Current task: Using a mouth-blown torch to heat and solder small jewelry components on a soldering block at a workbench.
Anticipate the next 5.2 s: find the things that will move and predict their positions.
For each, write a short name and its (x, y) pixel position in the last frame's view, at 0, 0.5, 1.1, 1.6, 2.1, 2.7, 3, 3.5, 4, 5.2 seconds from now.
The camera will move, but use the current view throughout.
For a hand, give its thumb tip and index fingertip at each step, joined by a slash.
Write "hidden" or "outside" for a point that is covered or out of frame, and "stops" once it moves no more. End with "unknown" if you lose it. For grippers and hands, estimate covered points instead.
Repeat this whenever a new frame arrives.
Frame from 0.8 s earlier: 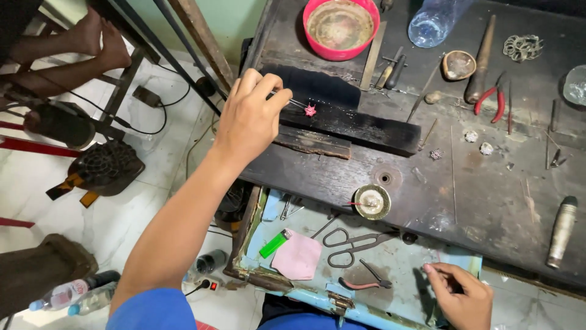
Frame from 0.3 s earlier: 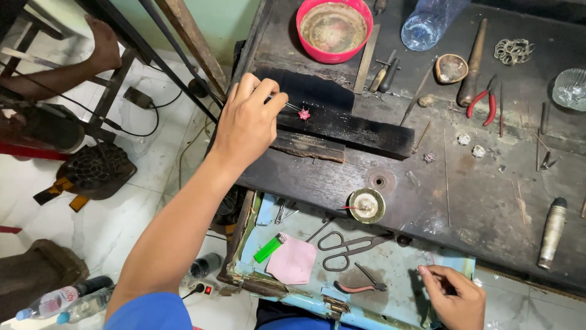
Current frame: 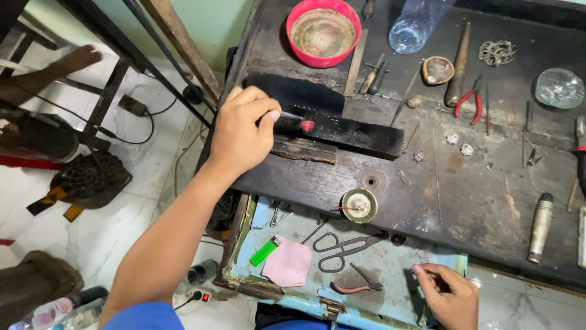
thin metal tweezers: (287, 116) (324, 145) (337, 155) (329, 160) (327, 188) (334, 183) (326, 185) (316, 153) (309, 151) (331, 118)
small pronged metal jewelry setting: (307, 125) (348, 158) (364, 175) (365, 156) (357, 177) (359, 169) (349, 161) (332, 148) (315, 132) (314, 121)
left hand: (272, 110)/(279, 116) (309, 140)/(311, 148) (325, 151)/(326, 160) (309, 162)/(314, 175) (305, 188)/(312, 191) (310, 194)/(317, 184) (322, 182)/(321, 182) (296, 157)/(306, 161) (305, 161)/(303, 170) (306, 195)/(305, 187)
right hand: (418, 268)/(421, 271) (418, 271)/(420, 272) (420, 271)/(420, 274) (418, 272)/(419, 273) (361, 265)/(358, 257) (325, 211)/(322, 194) (320, 207)/(318, 188) (321, 224)/(311, 208) (316, 168)/(312, 167) (344, 121)/(346, 120)

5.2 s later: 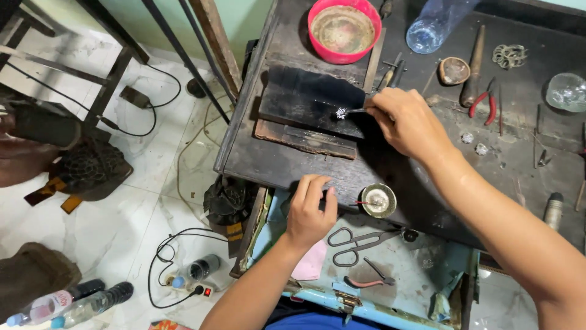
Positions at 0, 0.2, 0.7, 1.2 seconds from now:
thin metal tweezers: (359, 111) (348, 107) (332, 104) (333, 102)
small pronged metal jewelry setting: (341, 114) (330, 111) (316, 110) (317, 110)
right hand: (372, 114)/(373, 113) (357, 108)/(358, 108) (342, 103)/(345, 103) (343, 101)/(344, 102)

